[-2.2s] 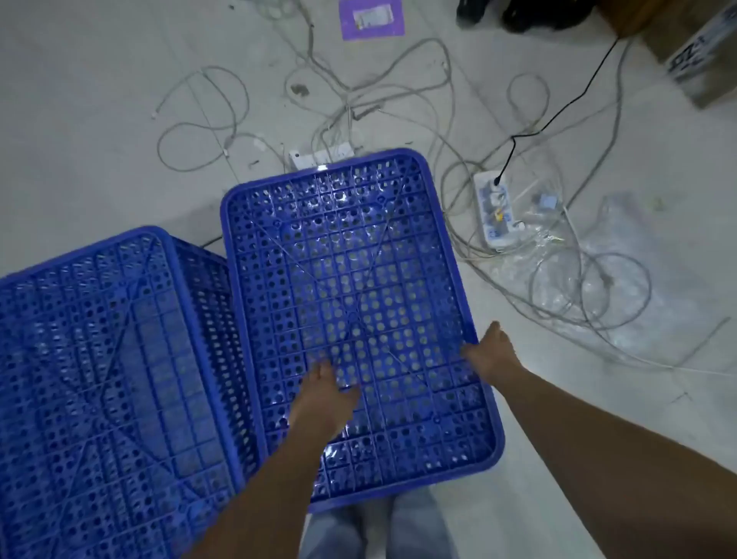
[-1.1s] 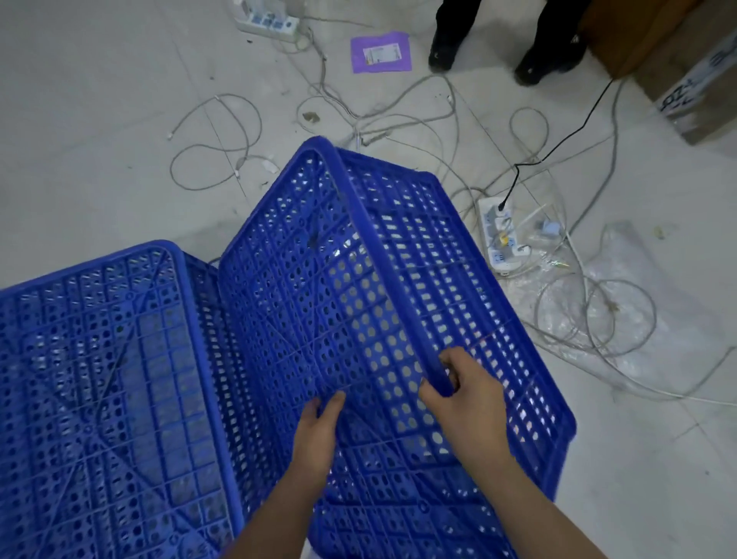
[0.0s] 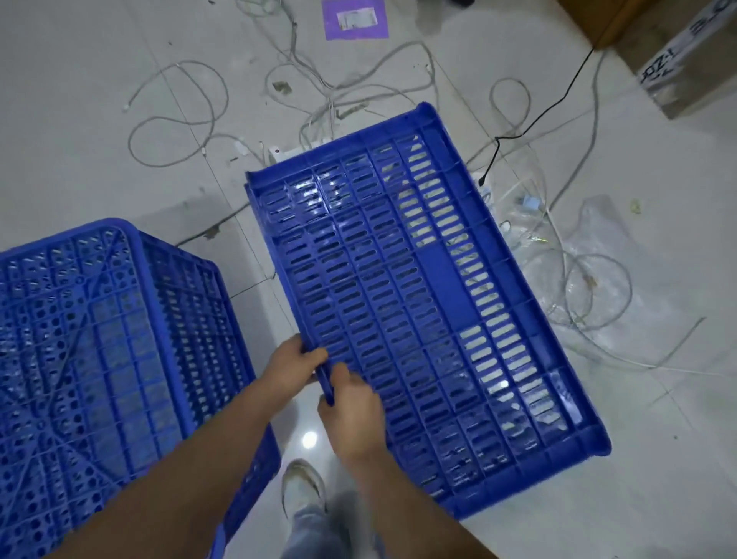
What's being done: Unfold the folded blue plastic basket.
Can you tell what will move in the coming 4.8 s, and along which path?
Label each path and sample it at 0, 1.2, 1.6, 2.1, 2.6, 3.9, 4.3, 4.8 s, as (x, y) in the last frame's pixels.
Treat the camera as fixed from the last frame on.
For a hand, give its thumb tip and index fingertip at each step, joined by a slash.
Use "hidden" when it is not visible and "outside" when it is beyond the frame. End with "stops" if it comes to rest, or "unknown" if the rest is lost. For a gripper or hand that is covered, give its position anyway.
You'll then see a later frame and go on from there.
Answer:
blue perforated plastic basket: (420, 311) (415, 320) (380, 340) (370, 357) (391, 332) (373, 320) (383, 327) (383, 351)
left hand: (331, 348)/(333, 338) (387, 381)/(359, 332) (353, 376)/(315, 346) (310, 384)/(280, 357) (313, 312)/(297, 311) (253, 382)/(275, 347) (262, 380)/(281, 358) (313, 443)/(332, 452)
right hand: (329, 385)/(333, 366) (510, 336)/(515, 329) (470, 371)/(475, 361) (412, 398)/(433, 377) (343, 426)/(363, 427) (304, 453)/(315, 413) (330, 463)/(333, 423) (422, 500)/(403, 459)

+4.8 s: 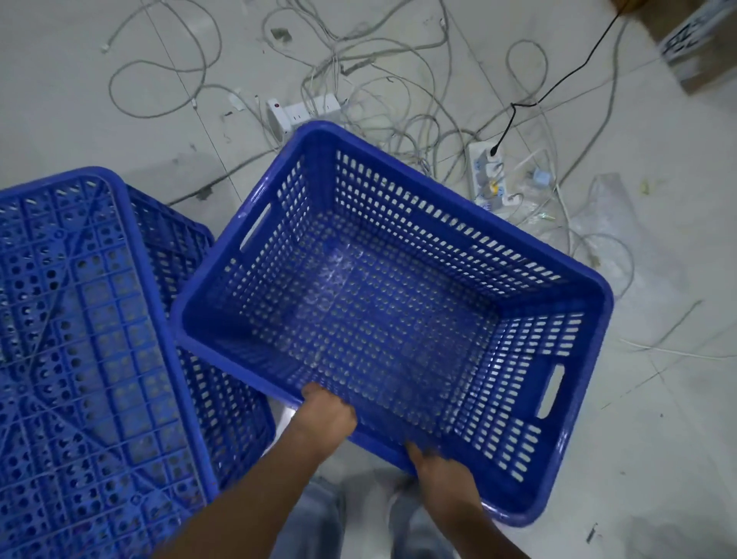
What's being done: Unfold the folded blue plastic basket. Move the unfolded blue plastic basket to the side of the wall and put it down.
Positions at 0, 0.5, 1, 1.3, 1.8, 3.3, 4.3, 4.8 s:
blue perforated plastic basket: (389, 323) (400, 321) (410, 329) (412, 332) (413, 336) hidden hidden hidden
left hand: (317, 414)/(336, 424) (378, 441)/(382, 429) (413, 460)/(408, 446) (383, 409)/(364, 402) (270, 341)/(230, 331) unknown
right hand: (426, 472)/(406, 431) (496, 453)/(461, 421) (520, 469)/(481, 427) (495, 456)/(487, 424) (587, 332)/(608, 326) unknown

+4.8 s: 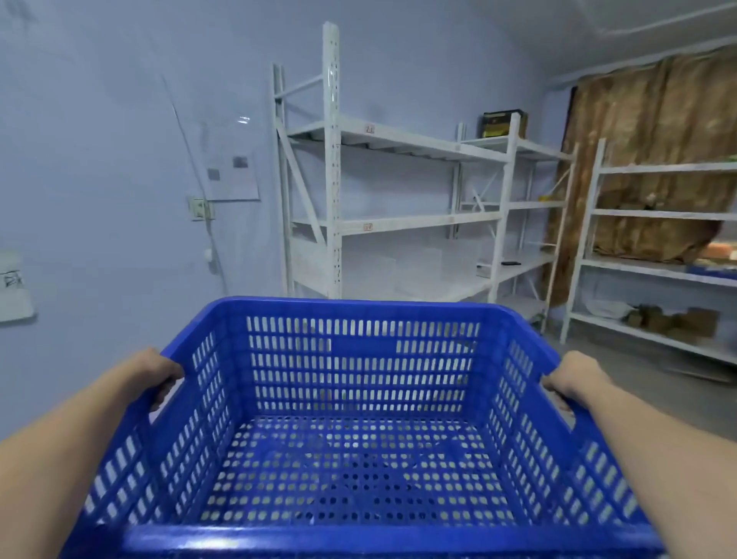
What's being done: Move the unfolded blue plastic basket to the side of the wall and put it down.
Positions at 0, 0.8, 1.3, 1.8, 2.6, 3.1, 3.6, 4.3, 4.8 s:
blue perforated plastic basket: (363, 438) (133, 430) (32, 434) (65, 429) outside outside outside outside outside
left hand: (170, 384)/(162, 394) outside outside outside outside unknown
right hand: (545, 387)/(563, 391) (310, 339)/(310, 342) (221, 347)/(222, 347) (204, 361)/(205, 361) (148, 439)/(159, 444) (157, 507)/(160, 511) (173, 533)/(173, 534) (169, 542)/(175, 543) (158, 533)/(164, 533)

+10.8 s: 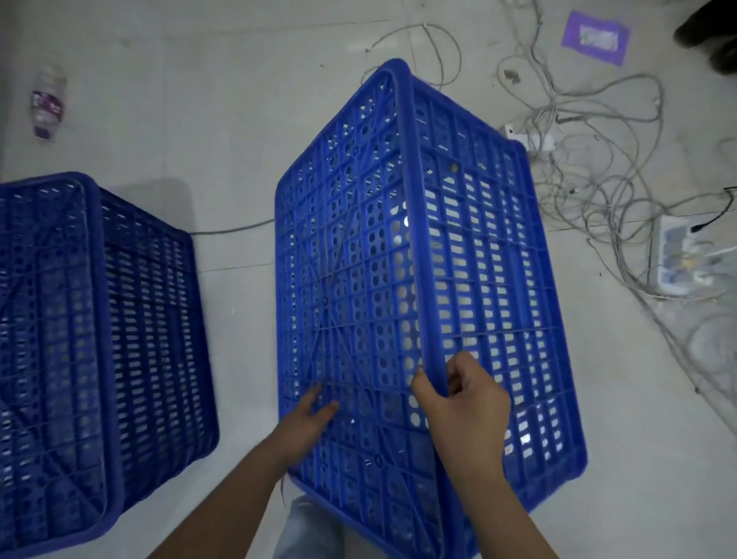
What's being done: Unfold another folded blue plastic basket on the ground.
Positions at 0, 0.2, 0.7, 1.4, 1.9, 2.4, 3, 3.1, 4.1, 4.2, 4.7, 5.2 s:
blue perforated plastic basket: (415, 317) (421, 302) (381, 299) (372, 304) (390, 307) (397, 308) (354, 321) (360, 321) (375, 310) (373, 308) (378, 308) (383, 299)
left hand: (337, 396)/(321, 380) (337, 345)/(339, 346) (313, 325)/(306, 316) (305, 327)/(288, 326) (286, 356)/(274, 320) (283, 360)/(276, 324) (255, 359)/(246, 327) (282, 353)/(259, 326) (301, 330)/(296, 314) (296, 331)/(291, 317) (300, 357)/(296, 344) (275, 328)/(299, 295)
right hand: (415, 371)/(451, 399) (383, 365)/(414, 392) (294, 376)/(307, 382) (383, 313)/(391, 338) (474, 323)/(477, 328) (471, 331)/(474, 344) (434, 361)/(439, 371) (439, 359)/(447, 374) (281, 383)/(297, 382) (278, 386)/(294, 382) (302, 394)/(314, 390) (305, 421)/(321, 376)

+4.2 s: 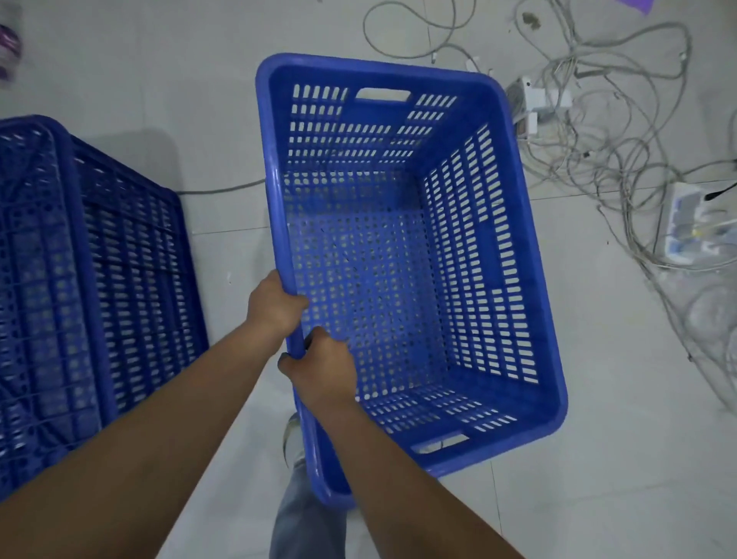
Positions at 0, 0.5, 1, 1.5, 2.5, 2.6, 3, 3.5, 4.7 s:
blue perforated plastic basket: (397, 277) (404, 274) (407, 270) (402, 270) (366, 262) (359, 264) (337, 286) (334, 312) (331, 313)
left hand: (303, 300)/(296, 284) (305, 327)/(300, 313) (277, 297)/(302, 261) (284, 303)/(294, 277) (307, 370)/(310, 351) (313, 381)/(315, 362) (323, 415)/(319, 397) (311, 449)/(312, 427) (170, 316)/(139, 330)
right hand: (285, 357)/(302, 354) (308, 364)/(320, 360) (311, 391)/(326, 345) (316, 407)/(331, 361) (422, 397)/(398, 374) (428, 392)/(404, 372) (442, 392)/(410, 375) (439, 429)/(410, 405) (498, 295)/(509, 294)

